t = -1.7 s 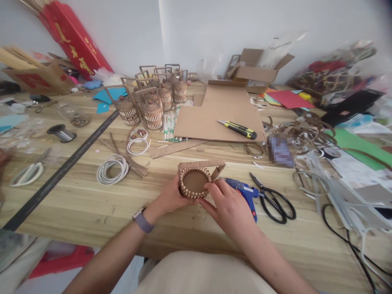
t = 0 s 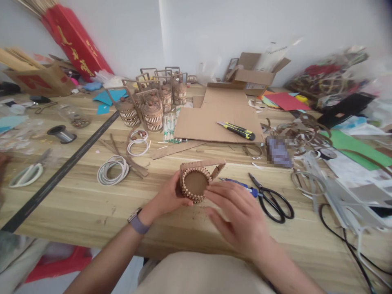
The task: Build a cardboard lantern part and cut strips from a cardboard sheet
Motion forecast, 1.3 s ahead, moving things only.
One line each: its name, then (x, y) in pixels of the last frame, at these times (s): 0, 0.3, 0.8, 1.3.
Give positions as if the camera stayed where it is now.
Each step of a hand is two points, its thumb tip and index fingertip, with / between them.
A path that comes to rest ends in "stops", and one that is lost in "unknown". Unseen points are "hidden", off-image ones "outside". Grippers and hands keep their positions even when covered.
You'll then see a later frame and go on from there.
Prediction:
left hand: (195, 203)/(188, 168) (186, 193)/(182, 166) (179, 187)/(177, 161) (206, 165)/(208, 164)
right hand: (207, 203)/(202, 189) (216, 191)/(213, 178) (218, 187)/(213, 174) (223, 163)/(211, 166)

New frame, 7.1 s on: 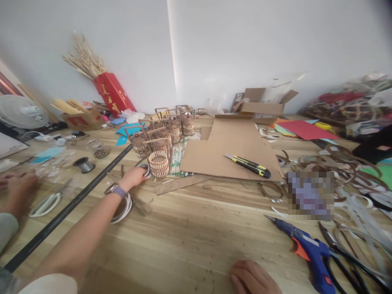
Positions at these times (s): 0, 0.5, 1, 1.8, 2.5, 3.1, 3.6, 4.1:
rectangular cardboard sheet: hidden hidden hidden hidden (215, 163) (215, 163) (220, 156) (226, 150)
stack of notched cardboard sheets: (233, 149) (233, 149) (233, 149) (228, 150) (229, 140) (231, 140) (231, 138) (235, 123)
left hand: (147, 178)/(146, 173) (145, 181)/(145, 176) (154, 168)/(148, 169) (157, 175)/(157, 174) (199, 197)/(197, 201) (221, 161)/(222, 163) unknown

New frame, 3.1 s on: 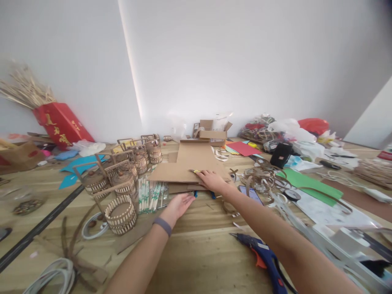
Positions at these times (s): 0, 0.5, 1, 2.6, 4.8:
rectangular cardboard sheet: (183, 189) (186, 182) (190, 175) (186, 267) (190, 267)
stack of notched cardboard sheets: (193, 164) (193, 162) (194, 150) (192, 171) (192, 171)
black scissors: (282, 259) (282, 259) (282, 259) (276, 253) (292, 253)
right hand: (199, 183)/(197, 173) (208, 183)/(197, 169) (209, 163)/(198, 155) (267, 246)/(269, 235) outside/(233, 284)

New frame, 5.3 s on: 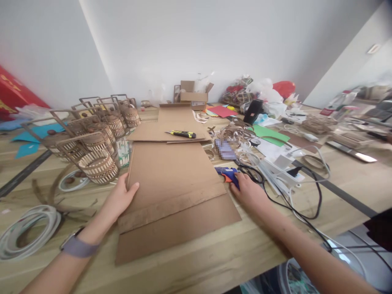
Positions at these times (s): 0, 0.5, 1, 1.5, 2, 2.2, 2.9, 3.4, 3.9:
blue hot glue gun: (230, 175) (239, 170) (237, 173) stops
right hand: (232, 182)/(234, 177) (245, 179)/(245, 171) (245, 181)/(243, 172) (240, 168)/(244, 164) (220, 137)/(224, 136) (215, 128)/(216, 128) (226, 143)/(229, 141) (225, 148)/(229, 145) (223, 143)/(228, 140)

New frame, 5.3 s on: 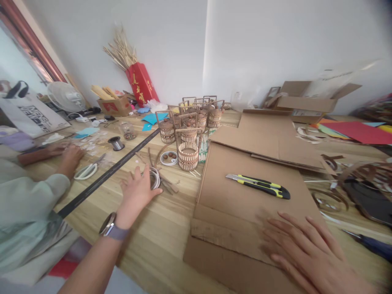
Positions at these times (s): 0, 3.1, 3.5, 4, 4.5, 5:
long brown straightedge strip: (236, 239) (239, 237) (254, 242) (254, 234) (257, 238) (257, 248)
white tape rolls: (153, 177) (139, 191) stops
right hand: (278, 253)/(257, 232) outside/(273, 270) (296, 290)/(286, 247) (304, 271)/(292, 239) (315, 268)/(302, 248) (325, 276)/(312, 262)

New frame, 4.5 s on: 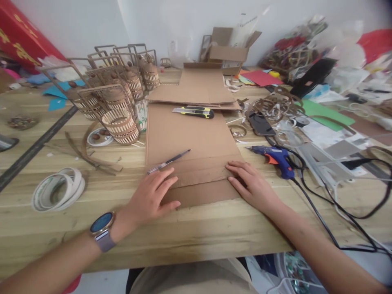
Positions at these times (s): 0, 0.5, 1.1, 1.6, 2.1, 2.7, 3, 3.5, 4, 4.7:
long brown straightedge strip: (201, 176) (202, 182) (203, 186) (204, 184) (208, 186) (210, 185) (210, 186) (203, 187) (204, 187) (235, 182)
left hand: (178, 200)/(177, 179) (167, 193)/(173, 191) (158, 207)/(168, 199) (157, 200)/(163, 189) (162, 201)/(170, 195) (163, 200)/(170, 192) (163, 199)/(170, 191) (151, 202)/(157, 195) (151, 202)/(162, 200) (207, 185)/(226, 193)
right hand: (230, 177)/(224, 168) (234, 178)/(229, 174) (247, 195)/(238, 174) (251, 182)/(241, 171) (255, 182)/(246, 172) (255, 181)/(247, 173) (253, 183)/(246, 173) (252, 184)/(245, 174) (251, 184)/(244, 174) (257, 181)/(244, 174)

